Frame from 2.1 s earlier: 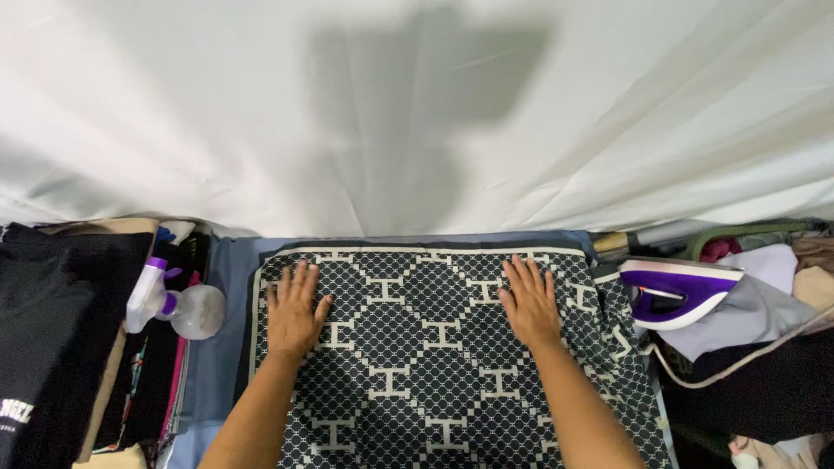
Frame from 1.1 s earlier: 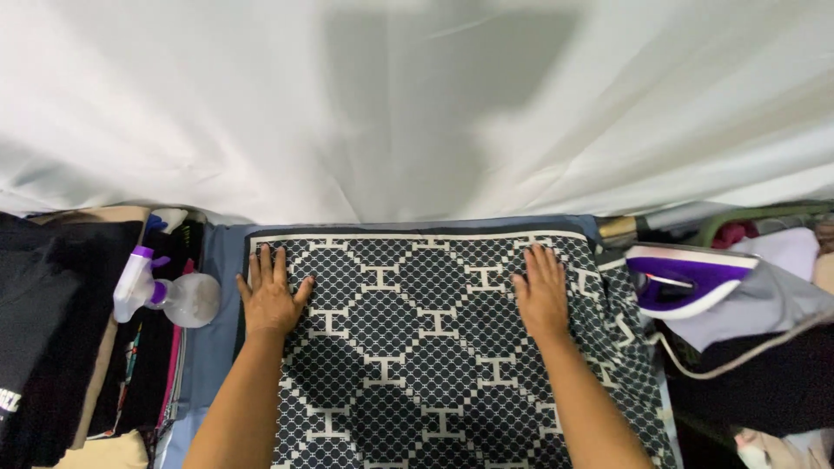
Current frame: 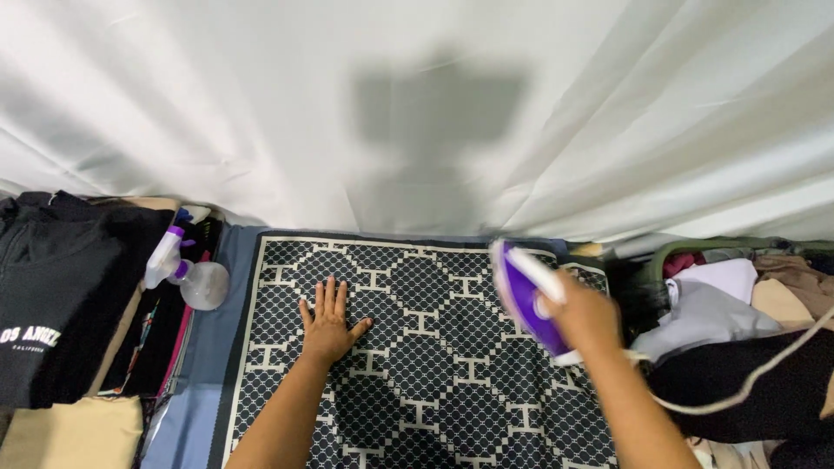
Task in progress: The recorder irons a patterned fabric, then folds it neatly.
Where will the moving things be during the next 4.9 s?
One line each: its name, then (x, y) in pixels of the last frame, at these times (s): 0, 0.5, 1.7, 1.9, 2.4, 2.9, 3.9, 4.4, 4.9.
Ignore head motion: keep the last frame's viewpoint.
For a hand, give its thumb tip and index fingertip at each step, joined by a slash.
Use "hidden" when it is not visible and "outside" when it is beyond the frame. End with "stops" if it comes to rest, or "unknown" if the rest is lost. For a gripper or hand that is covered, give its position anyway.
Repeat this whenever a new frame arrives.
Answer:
purple and white iron: (534, 300) (522, 277) (309, 255) (270, 244) (348, 263) (524, 315) (339, 363) (210, 364) (352, 387)
left hand: (371, 320)/(343, 281) (346, 316)/(318, 276) (282, 308)/(252, 280) (279, 305)/(255, 276) (290, 307)/(269, 277) (286, 306)/(267, 276) (259, 365)/(251, 357) (258, 364)/(249, 353) (239, 423)/(226, 405)
right hand: (539, 294)/(552, 283) (518, 270)/(531, 261) (321, 252)/(332, 241) (281, 244)/(292, 231) (358, 259)/(365, 243) (536, 300)/(559, 302) (358, 335)/(380, 325) (221, 337)/(243, 322) (362, 350)/(386, 334)

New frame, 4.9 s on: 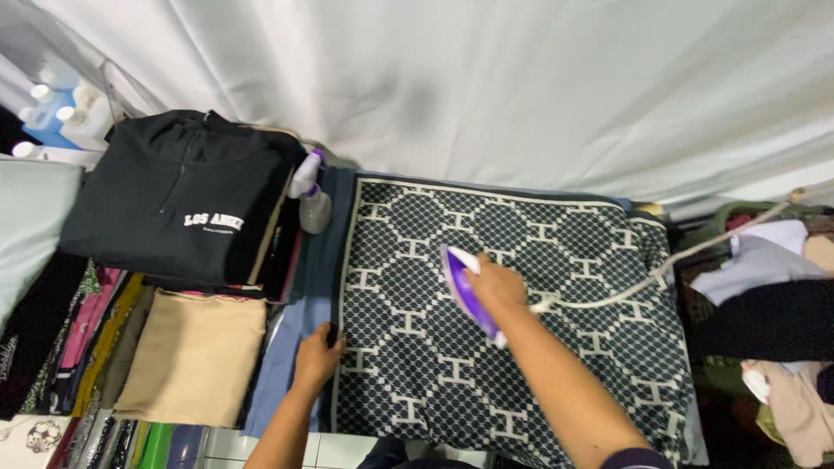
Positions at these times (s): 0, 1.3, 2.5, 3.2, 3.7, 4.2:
purple and white iron: (472, 292) (453, 357) (588, 406) (499, 412) (355, 394) (499, 372)
left hand: (343, 338)/(329, 324) (329, 362)/(326, 363) (336, 388)/(325, 379) (332, 403)/(325, 391) (314, 397)/(308, 392) (348, 372)/(349, 364)
right hand: (466, 271)/(482, 262) (447, 335)/(470, 317) (594, 383)/(608, 385) (493, 408)/(499, 382) (351, 395)/(358, 375) (505, 356)/(515, 340)

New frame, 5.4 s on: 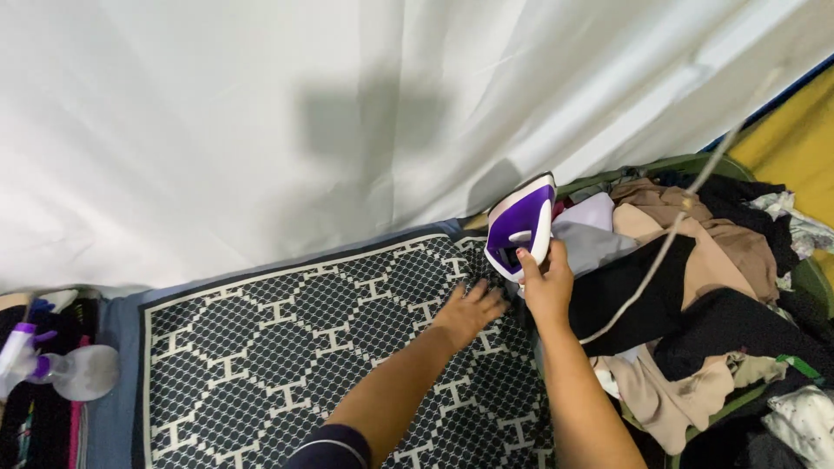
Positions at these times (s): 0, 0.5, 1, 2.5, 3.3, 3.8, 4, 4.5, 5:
purple and white iron: (521, 232) (515, 234) (516, 238) (495, 251) stops
black and white H-patterned fabric: (345, 378) (350, 378) (345, 383) outside outside (303, 448) (301, 405) (322, 375) (318, 387)
left hand: (461, 326)/(508, 303) (450, 345)/(444, 326) (471, 328)/(481, 311) (196, 456)/(201, 440) outside outside outside (117, 313)/(90, 293) (158, 354)/(120, 318)
right hand: (520, 251)/(532, 248) (507, 258)/(521, 253) (510, 257)/(521, 251) (494, 368)/(490, 337) (519, 407)/(515, 387) (506, 285)/(502, 263) (473, 226)/(473, 215) (407, 222)/(416, 206) (396, 274)/(390, 237)

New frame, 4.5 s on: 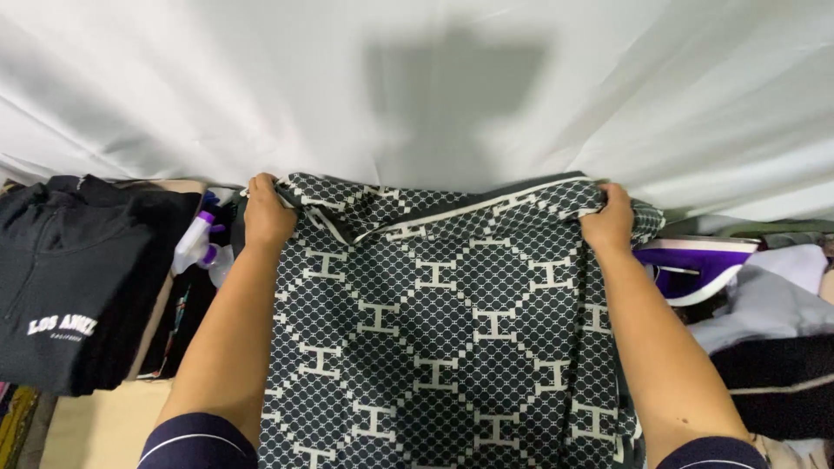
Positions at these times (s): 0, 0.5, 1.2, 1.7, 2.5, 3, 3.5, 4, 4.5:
black and white H-patterned fabric: (443, 326) (441, 337) (440, 351) (451, 337) (454, 346) (462, 356) (459, 352) (447, 347) (447, 347)
left hand: (289, 209)/(274, 183) (315, 258)/(295, 214) (333, 415)/(316, 371) (334, 424)/(324, 383) (332, 435)/(319, 394) (281, 440)/(243, 427) (246, 440)/(228, 420) (313, 391)/(313, 358) (397, 396)/(366, 321)
right hand: (582, 200)/(600, 186) (560, 253)/(568, 213) (614, 447)/(643, 422) (685, 450)/(696, 465) (677, 447)/(668, 434) (675, 445)/(673, 440) (687, 451)/(689, 461) outside (678, 305)/(730, 296)

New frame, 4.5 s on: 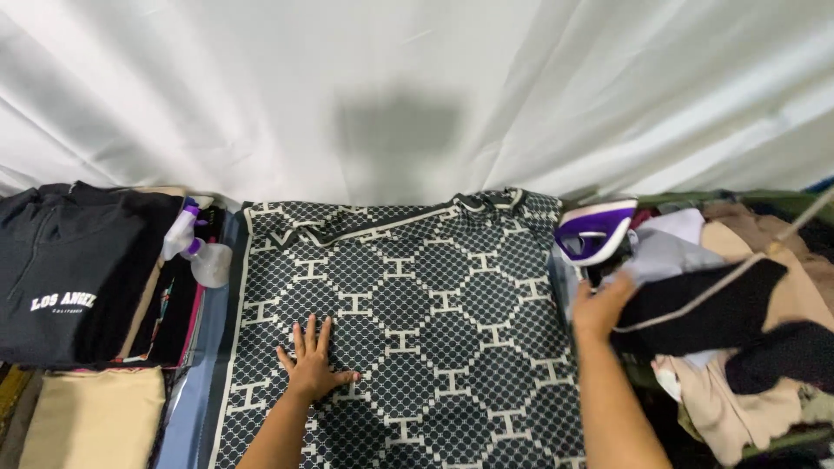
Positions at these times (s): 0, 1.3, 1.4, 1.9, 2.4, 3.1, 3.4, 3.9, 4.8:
purple and white iron: (596, 232) (497, 286) (478, 275) (374, 263) (265, 266) (461, 289) (502, 331) (409, 354) (251, 358)
left hand: (358, 383)/(328, 319) (346, 381)/(318, 323) (321, 368)/(288, 322) (282, 350)/(246, 316) (279, 349)/(246, 317) (279, 350)/(258, 322) (277, 349)/(258, 321) (241, 377)/(211, 360) (246, 404)/(234, 383)
right hand: (584, 280)/(620, 268) (489, 261)/(507, 256) (465, 260)/(480, 248) (363, 254)/(373, 235) (249, 263)/(261, 250) (456, 265)/(473, 256) (499, 305)/(517, 300) (403, 327)/(428, 313) (242, 339)/(259, 323)

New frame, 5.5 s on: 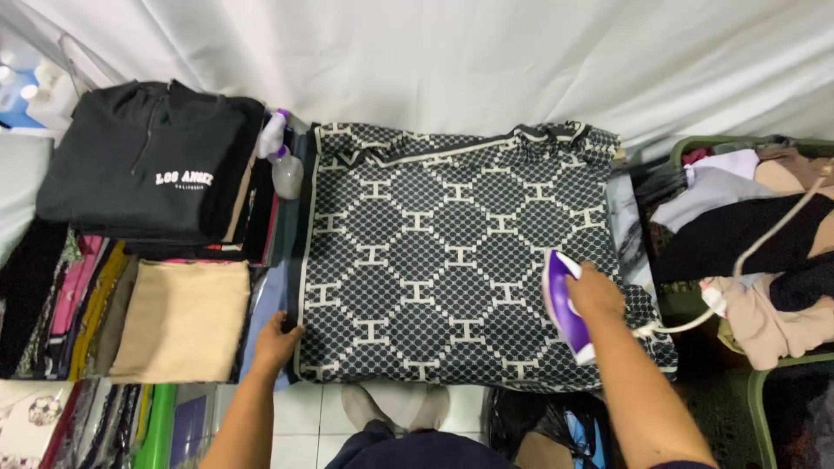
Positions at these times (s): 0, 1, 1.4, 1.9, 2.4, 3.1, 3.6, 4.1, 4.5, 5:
purple and white iron: (568, 306) (390, 339) (320, 343) (356, 332) (525, 342) (669, 234) (684, 253) (673, 250) stops
black and white H-patterned fabric: (463, 257) (463, 257) (463, 257) (463, 257) (463, 257) (463, 257) (463, 257) (459, 273) stops
left hand: (303, 327)/(286, 314) (310, 344)/(308, 339) (311, 345)/(304, 337) (292, 336)/(287, 326) (340, 317)/(338, 301) (363, 310)/(358, 285) (358, 293)/(353, 277) (302, 291)/(263, 263) (306, 285)/(284, 266) (297, 279)/(284, 279)
right hand: (567, 279)/(581, 275) (391, 314)/(406, 303) (323, 314)/(340, 287) (363, 307)/(371, 294) (524, 311)/(544, 308) (654, 251)/(676, 254) (672, 269)/(697, 274) (569, 268)/(613, 253) (590, 268)/(613, 261) (587, 276)/(610, 261)

